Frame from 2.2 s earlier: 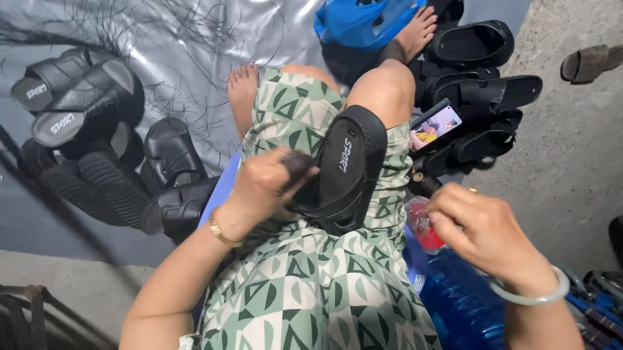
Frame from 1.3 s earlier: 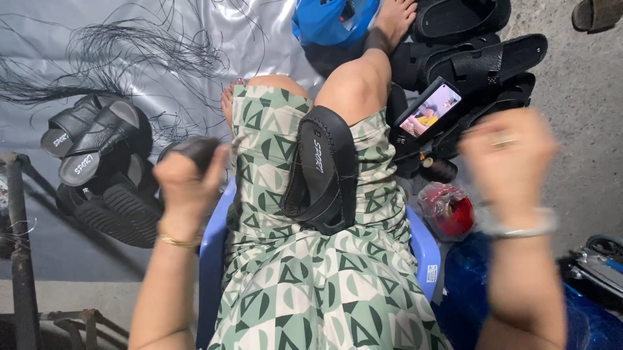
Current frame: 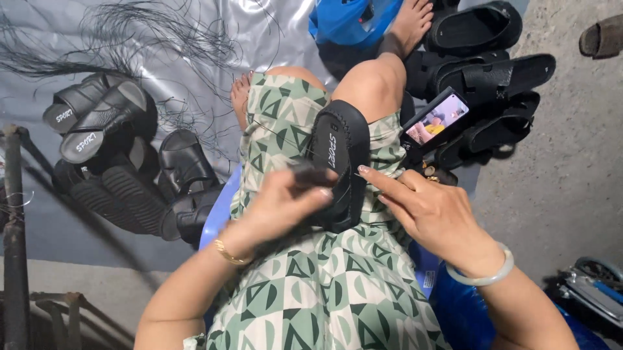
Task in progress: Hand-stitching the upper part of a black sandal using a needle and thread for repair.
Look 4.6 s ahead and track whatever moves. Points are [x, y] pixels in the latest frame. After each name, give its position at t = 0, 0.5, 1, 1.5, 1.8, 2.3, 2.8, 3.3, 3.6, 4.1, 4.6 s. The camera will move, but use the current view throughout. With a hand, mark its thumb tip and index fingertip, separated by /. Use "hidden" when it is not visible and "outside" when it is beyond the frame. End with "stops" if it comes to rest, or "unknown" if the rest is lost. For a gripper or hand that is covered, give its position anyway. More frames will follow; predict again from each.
wooden-handled stitching awl: [387, 185] [385, 188] [361, 179] [357, 177] [374, 181] [393, 183] hidden hidden hidden [439, 172] [423, 172]
left hand: [330, 193]/[335, 175] [332, 190]/[339, 174] [309, 155]/[302, 158] [320, 170]/[318, 162] [320, 181]/[316, 144] [317, 178]/[283, 187] [296, 149]/[282, 143] [315, 161]/[304, 164] [299, 163]/[291, 164] [235, 37]/[239, 63] [203, 108]/[185, 104]
right hand: [387, 193]/[366, 170] [405, 202]/[362, 171] [351, 193]/[358, 169] [350, 184]/[344, 157] [388, 186]/[358, 156] [413, 195]/[371, 161] [414, 213]/[408, 221] [369, 178]/[376, 177] [563, 145]/[572, 140] [406, 163]/[406, 179] [434, 155]/[432, 128]

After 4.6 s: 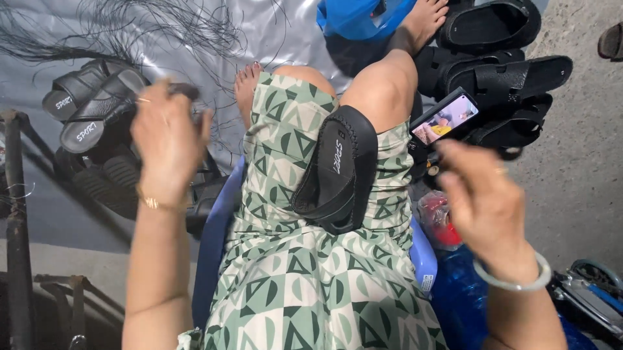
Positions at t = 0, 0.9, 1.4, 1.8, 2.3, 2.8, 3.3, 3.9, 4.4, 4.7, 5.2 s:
wooden-handled stitching awl: [432, 190] [407, 187] [393, 188] [381, 188] [367, 189] [363, 184] [408, 183] [467, 181] [431, 179] [443, 168] [393, 190]
black stitching thread: hidden [290, 166] [306, 170] [320, 173] [338, 178] hidden hidden [402, 175] [385, 171] [378, 175] [368, 179]
left hand: [207, 111]/[189, 107] [345, 200]/[309, 202] [358, 200]/[336, 208] [355, 201]/[337, 205] [317, 176]/[319, 160] [334, 189]/[321, 144] [323, 186]/[334, 154] [326, 183]/[325, 153] [261, 149]/[257, 149] [310, 173]/[303, 162] [309, 168]/[299, 170]
right hand: [445, 175]/[444, 147] [409, 196]/[370, 175] [395, 193]/[361, 164] [379, 186]/[354, 160] [370, 193]/[360, 163] [371, 187]/[357, 162] [368, 188]/[357, 171] [475, 190]/[453, 162] [397, 177]/[401, 156] [395, 181]/[393, 175] [394, 185]/[387, 179]

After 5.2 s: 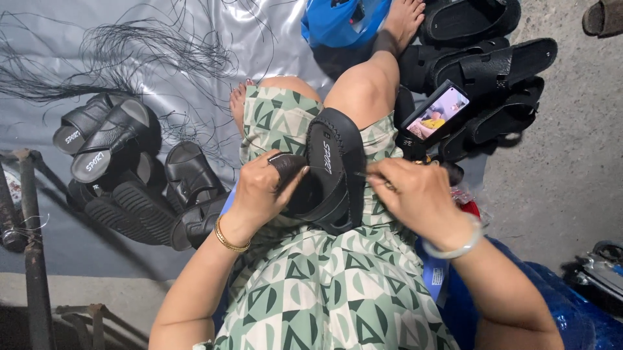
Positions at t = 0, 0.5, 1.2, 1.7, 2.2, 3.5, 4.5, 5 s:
wooden-handled stitching awl: [384, 182] [412, 175] [466, 162] [391, 191] [378, 184] [355, 184] [385, 193] [401, 199]
left hand: [301, 170]/[292, 173] [181, 130]/[197, 131] [223, 108]/[229, 116] [325, 202]/[324, 182] [328, 200]/[333, 187] [313, 188]/[308, 184] [303, 179]/[301, 163] [321, 181]/[312, 179]
right hand: [384, 177]/[375, 171] [483, 137]/[479, 111] [435, 147]/[434, 153] [393, 201]/[355, 178] [391, 197]/[348, 173] [351, 190]/[340, 170] [414, 204]/[404, 207] [368, 210]/[365, 195]

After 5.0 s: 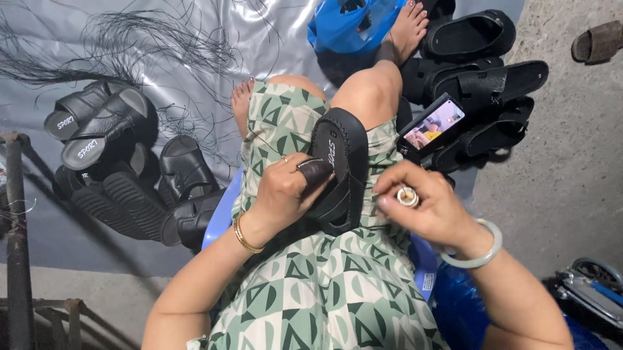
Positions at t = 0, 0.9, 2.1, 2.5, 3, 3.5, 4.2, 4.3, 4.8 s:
wooden-handled stitching awl: [407, 196] [390, 186] [411, 191] [411, 173] [382, 185] [428, 164] [400, 200] [403, 200] [494, 210]
black stitching thread: [362, 183] [362, 177] [364, 183] [369, 178] [354, 184] [360, 173] [358, 203] [359, 203] hidden
left hand: [327, 177]/[318, 175] [318, 162]/[304, 172] [317, 160]/[308, 168] [311, 157]/[298, 168] [312, 159]/[298, 170] [312, 162]/[302, 170] [301, 167]/[298, 169] [306, 171]/[302, 171] [269, 139]/[261, 141]
right hand: [373, 206]/[372, 192] [370, 173]/[375, 172] [377, 203]/[381, 199] [381, 178]/[397, 192] [367, 189]/[376, 185] [390, 167]/[392, 172] [361, 204]/[363, 204] [362, 203]/[364, 204] [510, 165]/[472, 156]

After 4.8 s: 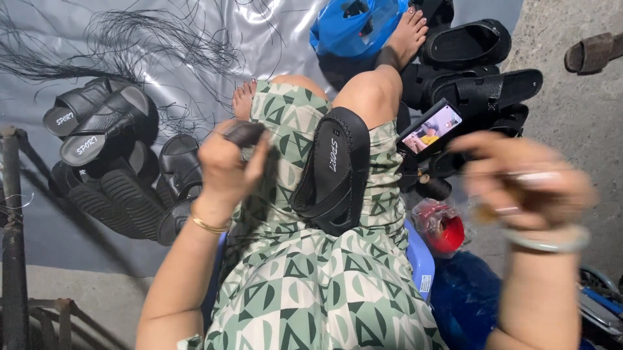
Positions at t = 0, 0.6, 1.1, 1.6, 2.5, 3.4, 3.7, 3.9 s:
black SPORT sandal: [335, 171] [335, 171] [335, 171] [335, 171] [345, 163] [349, 158] [346, 164] [343, 163]
wooden-handled stitching awl: [492, 207] [402, 179] [401, 191] [398, 184] [393, 174] [375, 172] [368, 171] [363, 167]
left hand: [273, 135]/[265, 136] [235, 57]/[238, 86] [243, 46]/[245, 67] [222, 79]/[216, 84] [349, 188]/[313, 194] [350, 185]/[328, 193] [317, 203]/[313, 201] [318, 193]/[321, 193]
right hand: [508, 164]/[470, 155] [376, 177]/[379, 179] [370, 188]/[370, 193] [412, 141]/[410, 149] [390, 184]/[367, 161] [375, 175]/[349, 145] [372, 181]/[359, 146] [368, 177]/[357, 146]

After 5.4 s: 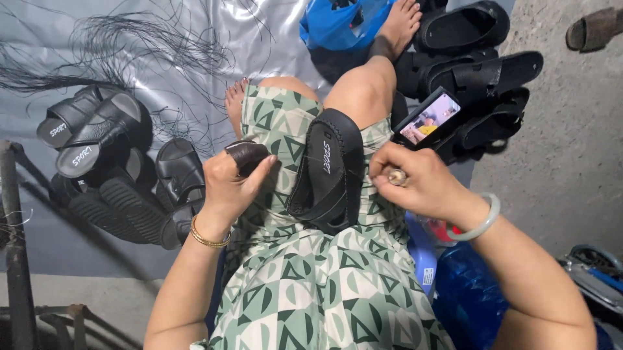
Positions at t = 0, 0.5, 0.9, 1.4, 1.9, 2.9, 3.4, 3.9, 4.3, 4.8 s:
black SPORT sandal: [329, 171] [329, 171] [329, 171] [329, 171] [329, 171] [331, 185] [343, 174] stops
wooden-handled stitching awl: [397, 177] [415, 181] [418, 180] [423, 180] [478, 139] [411, 177] [389, 190] [379, 188] [384, 184] [380, 188]
black stitching thread: [297, 158] [301, 162] [352, 153] [445, 137] [280, 174] [79, 220] hidden hidden hidden hidden
left hand: [273, 156]/[269, 159] [260, 155]/[252, 162] [183, 133]/[197, 143] [167, 61]/[183, 81] [221, 116]/[233, 113] [112, 181]/[87, 190] [345, 205]/[313, 127] stops
right hand: [374, 179]/[375, 175] [413, 156]/[409, 165] [577, 130]/[576, 116] [413, 152]/[421, 167] [425, 131]/[423, 129] [349, 181]/[350, 142] [390, 197]/[354, 176] [394, 184]/[347, 171] [387, 195]/[350, 172] [395, 187]/[350, 169]

